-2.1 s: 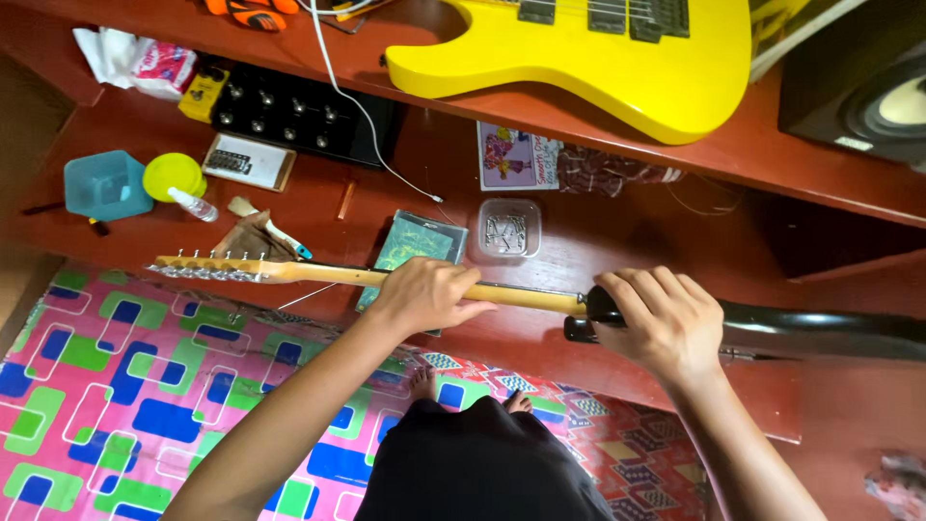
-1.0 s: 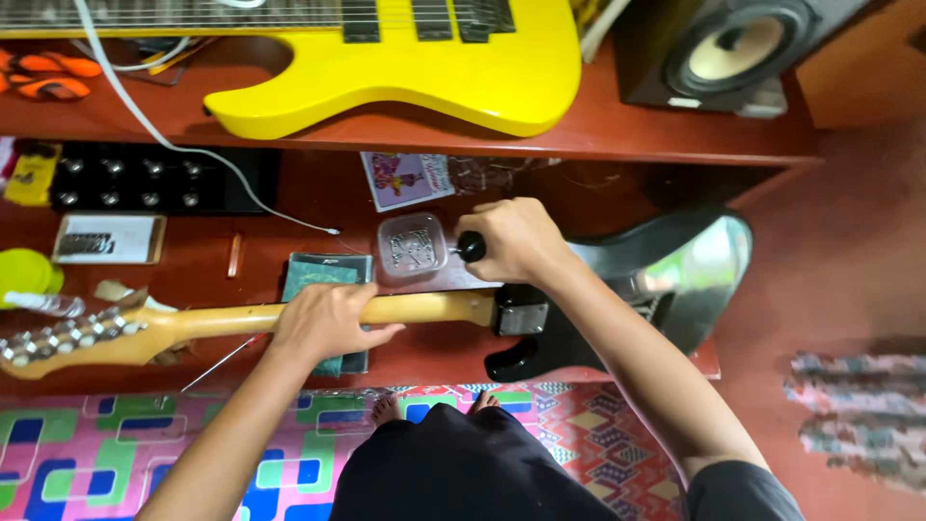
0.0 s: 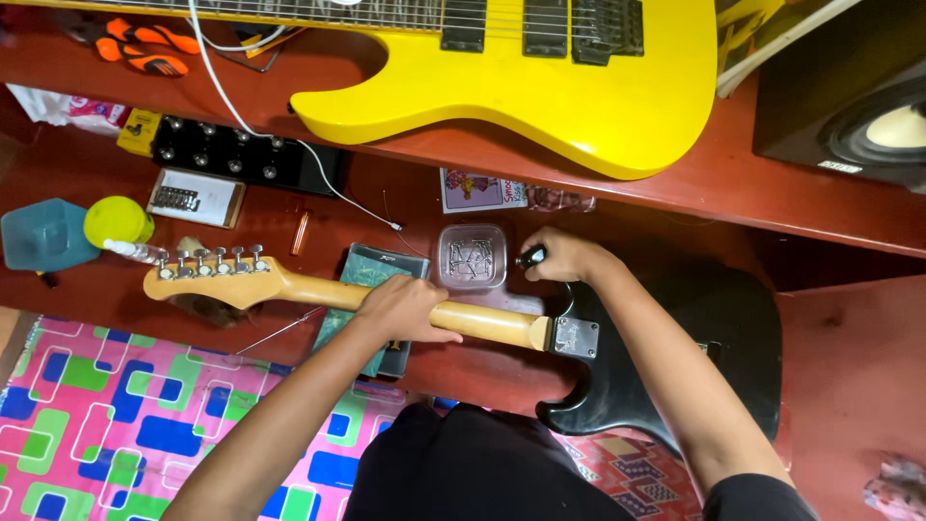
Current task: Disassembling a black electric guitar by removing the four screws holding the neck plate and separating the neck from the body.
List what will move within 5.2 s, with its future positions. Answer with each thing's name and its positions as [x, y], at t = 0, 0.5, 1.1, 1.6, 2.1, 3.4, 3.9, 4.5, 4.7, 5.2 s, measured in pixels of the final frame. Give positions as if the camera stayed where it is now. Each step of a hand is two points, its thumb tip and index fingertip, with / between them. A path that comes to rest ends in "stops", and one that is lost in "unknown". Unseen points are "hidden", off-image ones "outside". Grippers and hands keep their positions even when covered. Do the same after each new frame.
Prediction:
red-handled screwdriver: [284, 329] [284, 329] [284, 329] [284, 329] [297, 321] [640, 352] [625, 343] [609, 327] [618, 324] [622, 337]
clear plastic tub of screws: [472, 258] [472, 258] [472, 251] [466, 236] stops
left hand: [454, 345]/[434, 312] [455, 339]/[442, 305] [456, 338]/[447, 300] [458, 337]/[445, 300] [284, 339]/[282, 321] [589, 351]/[587, 345] [593, 353]/[594, 349] [623, 347]/[639, 321] [675, 345]/[692, 333] [679, 354]/[651, 355]
right hand: [526, 271]/[521, 266] [531, 273]/[511, 258] [497, 244]/[511, 251] [489, 239]/[510, 241] [464, 362]/[467, 356] [669, 347]/[647, 351] [657, 342]/[644, 346] [637, 340]/[630, 333] [632, 346]/[638, 315] [634, 344]/[639, 322]

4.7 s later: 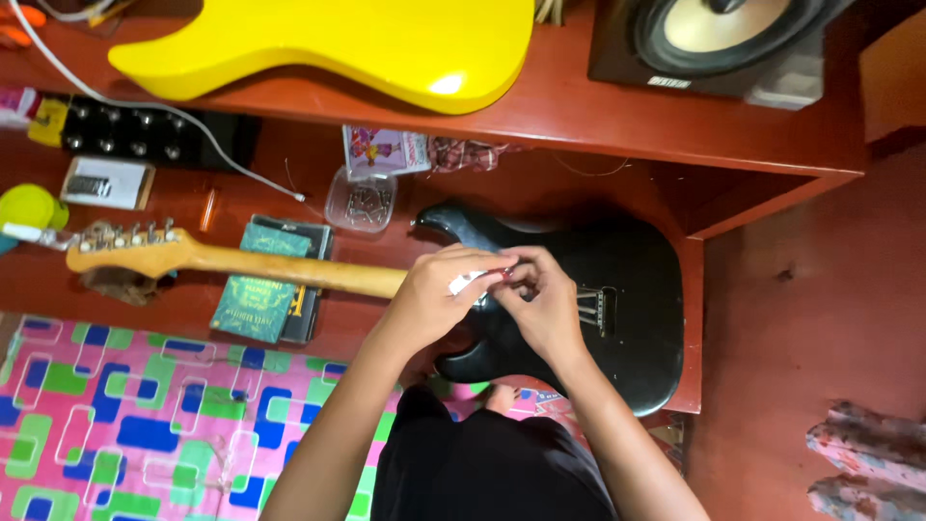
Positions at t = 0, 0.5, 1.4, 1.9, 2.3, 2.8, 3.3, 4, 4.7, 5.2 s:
red-handled screwdriver: [501, 275] [494, 277] [487, 272] [491, 255] [483, 264] [507, 272] [485, 263] [472, 249] [474, 258] [486, 252]
left hand: [500, 274]/[515, 260] [514, 286]/[484, 288] [507, 287]/[485, 271] [508, 270]/[512, 245] [506, 268]/[475, 263] [522, 282]/[513, 251] [505, 276]/[484, 262] [480, 255]/[487, 252] [489, 266]/[492, 256] [496, 265]/[493, 250]

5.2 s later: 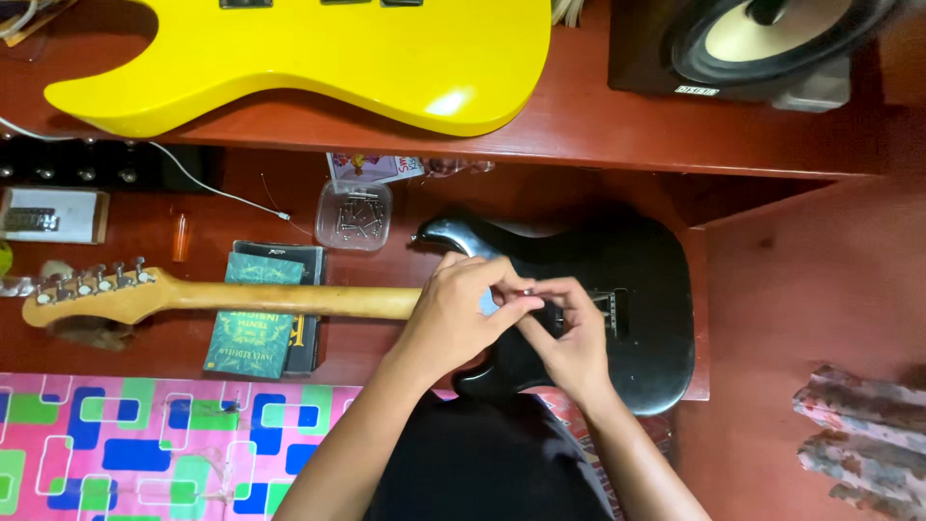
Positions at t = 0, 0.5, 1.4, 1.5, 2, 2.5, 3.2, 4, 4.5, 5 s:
red-handled screwdriver: [521, 294] [515, 297] [540, 298] [538, 301] [543, 296] [525, 296] [524, 287] [521, 296] stops
left hand: [530, 305]/[526, 289] [545, 301]/[513, 290] [549, 310]/[553, 297] [555, 310]/[538, 299] [490, 324]/[501, 316] [501, 319]/[499, 313] [507, 322]/[502, 314] [505, 320]/[496, 321] [511, 320]/[502, 316] [501, 318]/[499, 319]
right hand: [514, 318]/[527, 286] [503, 316]/[511, 291] [536, 308]/[534, 278] [529, 323]/[530, 280] [542, 308]/[530, 295] [522, 299]/[507, 299] [512, 294]/[519, 264] [506, 296]/[524, 263] [504, 300]/[512, 272] [517, 303]/[516, 287]

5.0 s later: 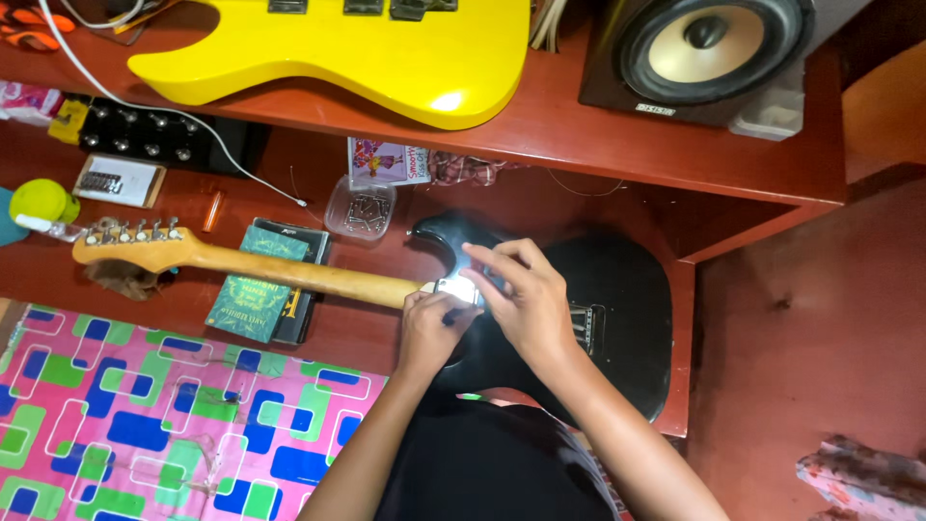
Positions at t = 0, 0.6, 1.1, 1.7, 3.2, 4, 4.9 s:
red-handled screwdriver: [479, 271] [475, 269] [485, 262] [481, 266] [589, 197] [350, 363] [467, 292]
left hand: [474, 310]/[471, 310] [481, 310]/[468, 311] [475, 314]/[474, 308] [478, 309]/[468, 307] [406, 294]/[390, 301] [349, 229]/[359, 221] [431, 300]/[434, 293]
right hand: [471, 274]/[469, 256] [470, 267]/[479, 225] [482, 267]/[487, 225] [470, 270]/[468, 248] [638, 184]/[636, 177] [351, 352]/[360, 343] [481, 291]/[485, 285]

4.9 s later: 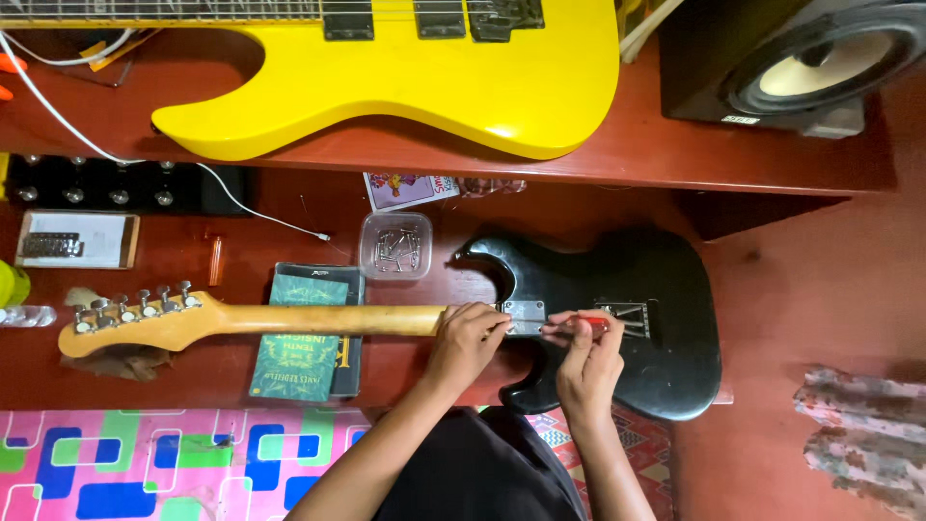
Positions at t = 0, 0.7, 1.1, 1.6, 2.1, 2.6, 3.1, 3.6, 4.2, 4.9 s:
red-handled screwdriver: [567, 323] [545, 293] [539, 292] [534, 294] [547, 296] [540, 293] [543, 293] [538, 287] [542, 290] [541, 273]
left hand: [508, 328]/[511, 321] [504, 292]/[519, 272] [545, 296]/[554, 285] [540, 300]/[546, 286] [553, 296]/[562, 292] [548, 303]/[549, 290] [566, 303]/[548, 289] [548, 296]/[531, 292] [543, 300]/[555, 284] [559, 284]/[549, 257]
right hand: [588, 321]/[582, 312] [539, 293]/[538, 281] [538, 299]/[565, 272] [530, 301]/[537, 286] [535, 300]/[540, 272] [535, 308]/[539, 294] [529, 305]/[533, 281] [526, 304]/[535, 291] [535, 298]/[544, 288] [526, 298]/[555, 256]

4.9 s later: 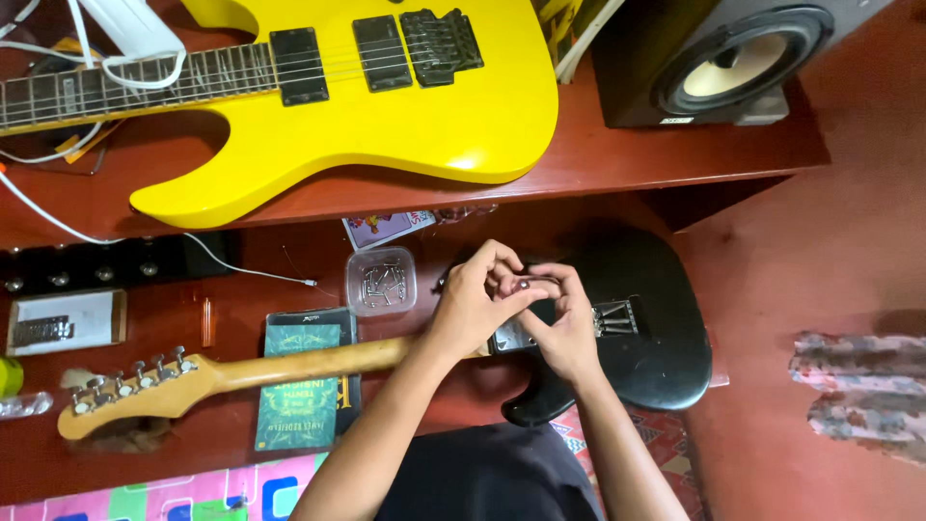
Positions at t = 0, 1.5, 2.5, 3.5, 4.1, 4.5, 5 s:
red-handled screwdriver: [519, 287] [526, 292] [538, 293] [528, 302] [513, 314] [543, 301] [559, 291]
left hand: [537, 295]/[524, 270] [542, 292]/[525, 281] [552, 302]/[552, 280] [536, 313]/[525, 299] [535, 330]/[518, 311] [560, 311]/[548, 283] [586, 290]/[587, 277]
right hand: [510, 312]/[531, 268] [512, 321]/[515, 292] [522, 303]/[524, 272] [519, 324]/[529, 301] [511, 325]/[515, 309] [528, 310]/[534, 295] [543, 293]/[546, 287]

